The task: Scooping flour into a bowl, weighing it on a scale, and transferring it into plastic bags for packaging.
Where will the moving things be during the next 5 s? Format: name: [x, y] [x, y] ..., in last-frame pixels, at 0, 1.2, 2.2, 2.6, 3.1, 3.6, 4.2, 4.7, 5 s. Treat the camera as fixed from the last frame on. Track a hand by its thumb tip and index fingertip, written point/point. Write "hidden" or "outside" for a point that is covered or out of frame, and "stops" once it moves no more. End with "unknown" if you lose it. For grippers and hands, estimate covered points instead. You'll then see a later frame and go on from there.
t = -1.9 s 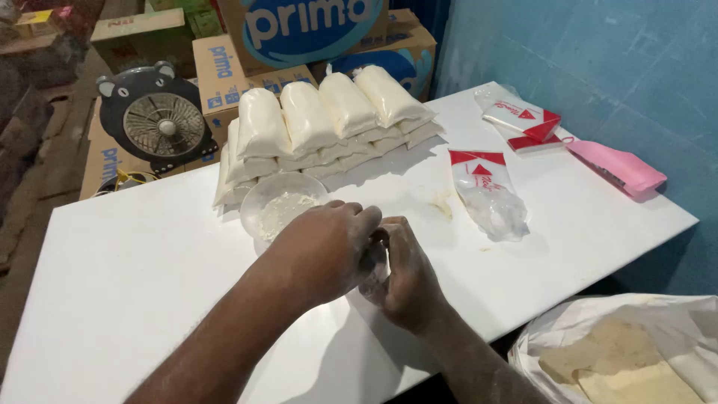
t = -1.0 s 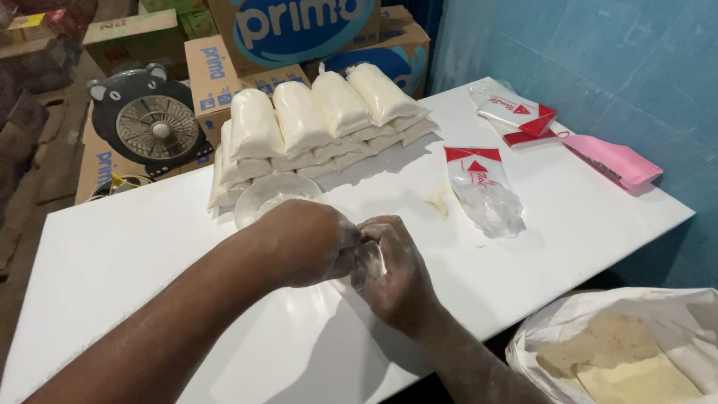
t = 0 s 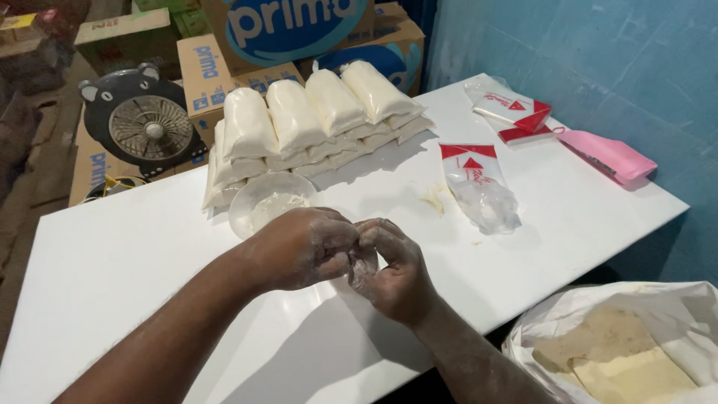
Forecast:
filled plastic bag of flour: [359, 273] [353, 277] [357, 274] [362, 278] [362, 287] [360, 289] [358, 287] [355, 284] [359, 267]
left hand: [349, 258]/[343, 256] [340, 250]/[354, 259] [343, 233]/[354, 223] [355, 249]/[359, 228] [365, 255]/[366, 232] [365, 256]/[366, 232] [353, 253]/[365, 235] [360, 247]/[363, 229] [345, 272]/[360, 237]
right hand: [349, 257]/[362, 259] [336, 266]/[350, 263] [373, 242]/[382, 241] [375, 252]/[372, 241] [371, 258]/[367, 256] [368, 257]/[369, 260] [372, 257]/[358, 248] [380, 250]/[361, 234] [336, 304]/[353, 248]

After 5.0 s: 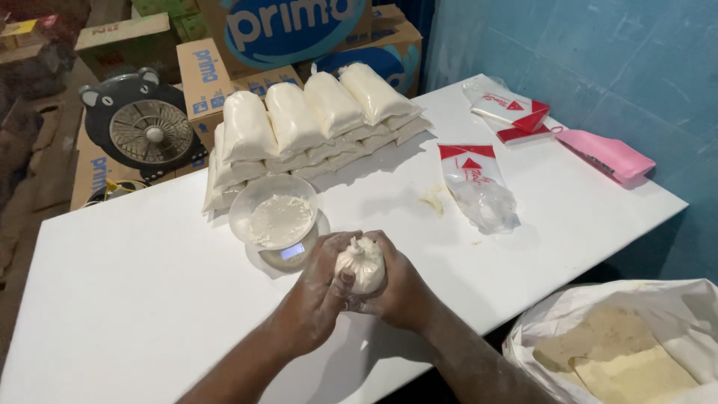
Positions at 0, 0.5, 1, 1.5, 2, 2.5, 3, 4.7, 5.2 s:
filled plastic bag of flour: [360, 267] [376, 238] [352, 209] [231, 199] [162, 209] [181, 195] [189, 195] [444, 99] [421, 110]
left hand: [346, 271]/[360, 236] [387, 273]/[366, 225] [375, 213]/[336, 191] [197, 132]/[233, 137] [157, 187]/[130, 199] [170, 178]/[158, 167] [194, 176]/[158, 165] [275, 306]/[270, 285] unknown
right hand: [337, 304]/[353, 248] [390, 227]/[369, 219] [377, 191]/[353, 188] [278, 246]/[263, 198] [337, 176]/[330, 174] [333, 188]/[328, 188] [330, 197]/[325, 196] [444, 90]/[456, 92] [443, 136]/[430, 100]

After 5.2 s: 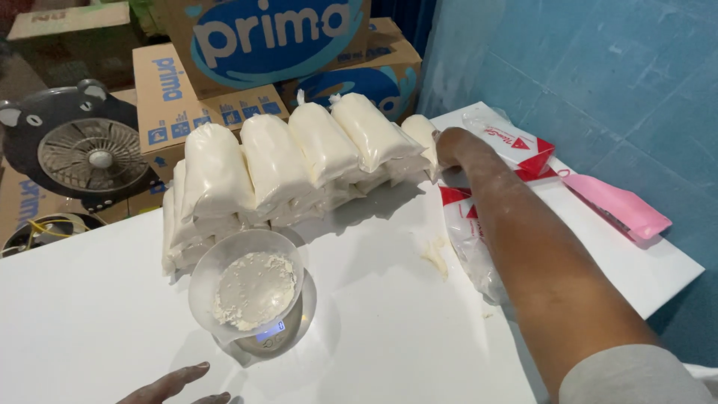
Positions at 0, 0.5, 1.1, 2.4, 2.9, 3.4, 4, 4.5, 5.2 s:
filled plastic bag of flour: [422, 144] [438, 147] stops
clear plastic bag: hidden hidden hidden [538, 258] [559, 237] [559, 366] [359, 399] [371, 366] outside
open red and white packet of plastic bags: [468, 238] [468, 238] [482, 238] [494, 238] [498, 236] [512, 278] stops
right hand: [446, 175]/[431, 131] [468, 179]/[469, 177] [527, 299]/[506, 271] [569, 238]/[562, 245] [608, 193]/[605, 204] [602, 241]/[630, 258] [385, 229]/[392, 232] [381, 216]/[387, 209] [350, 309]/[347, 306]

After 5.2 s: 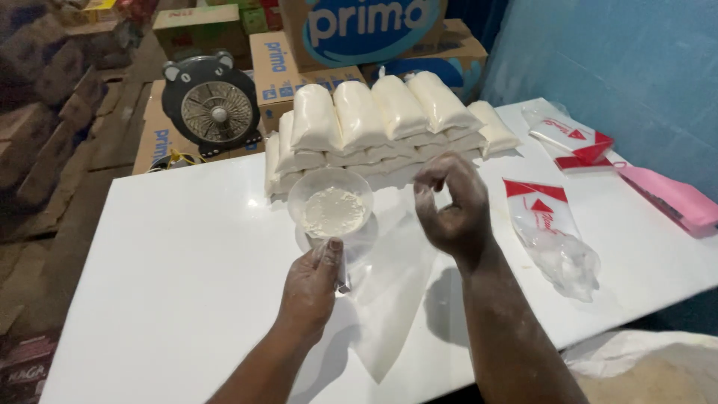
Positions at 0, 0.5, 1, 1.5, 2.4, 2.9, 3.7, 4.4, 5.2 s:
clear plastic bag: [387, 286] [353, 300] [379, 289] [370, 319] [409, 305] [447, 296] [569, 324] [663, 376] [651, 381]
left hand: [336, 241]/[339, 280] [307, 237]/[357, 246] [369, 294]/[350, 312] [335, 274]/[345, 265] [394, 225]/[402, 243] [427, 230]/[426, 258] [565, 281]/[535, 306] [648, 400]/[639, 390] [625, 394]/[615, 385]
right hand: [421, 187]/[418, 187] [340, 288]/[330, 277] [386, 245]/[385, 247] [375, 275]/[383, 292] [421, 251]/[416, 266] [460, 236]/[451, 246] [599, 266]/[585, 294] outside outside

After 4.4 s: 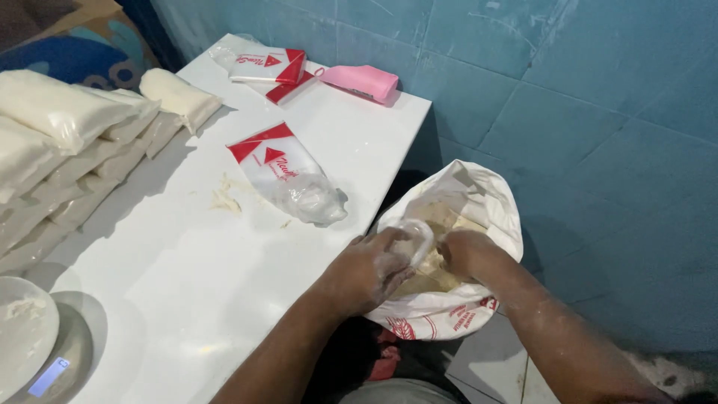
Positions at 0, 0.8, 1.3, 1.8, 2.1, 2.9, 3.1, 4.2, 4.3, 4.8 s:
clear plastic bag: [408, 247] [410, 250] [409, 246] [413, 249] [412, 246] [413, 251] [417, 255] [423, 260] stops
flour-covered scoop: hidden [450, 258] [457, 232] [451, 224] [449, 230] [444, 244] [451, 229] [431, 242] [431, 240] [428, 235]
left hand: [408, 274]/[404, 267] [402, 274]/[396, 269] [401, 269]/[397, 266] [399, 266]/[395, 270] [389, 260]/[392, 265] [400, 269]/[390, 261] [402, 273]/[394, 265] [408, 276]/[404, 271] [408, 274]/[404, 271] [414, 271]/[410, 270]
right hand: [441, 268]/[451, 263] [455, 275]/[453, 257] [465, 258]/[465, 237] [449, 234]/[452, 223] [426, 240]/[423, 243] [450, 266]/[450, 257] [477, 243]/[472, 237] [454, 262]/[449, 254] [453, 255]/[449, 248] [444, 240]/[443, 247]

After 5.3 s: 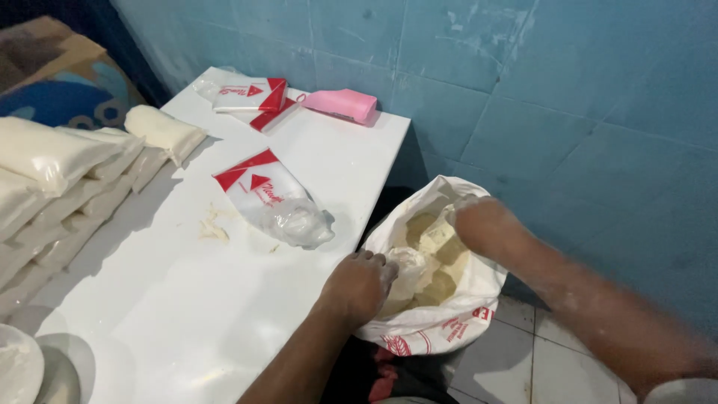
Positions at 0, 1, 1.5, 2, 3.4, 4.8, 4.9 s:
flour-covered scoop: [442, 228] [425, 237] [420, 251] [408, 250] [430, 274] [406, 241] [409, 239]
right hand: [462, 228]/[466, 228] [438, 258]/[446, 246] [450, 261]/[444, 249] [428, 254]/[422, 256] [430, 286]/[435, 286] [424, 238]/[424, 244] [431, 229]/[430, 236]

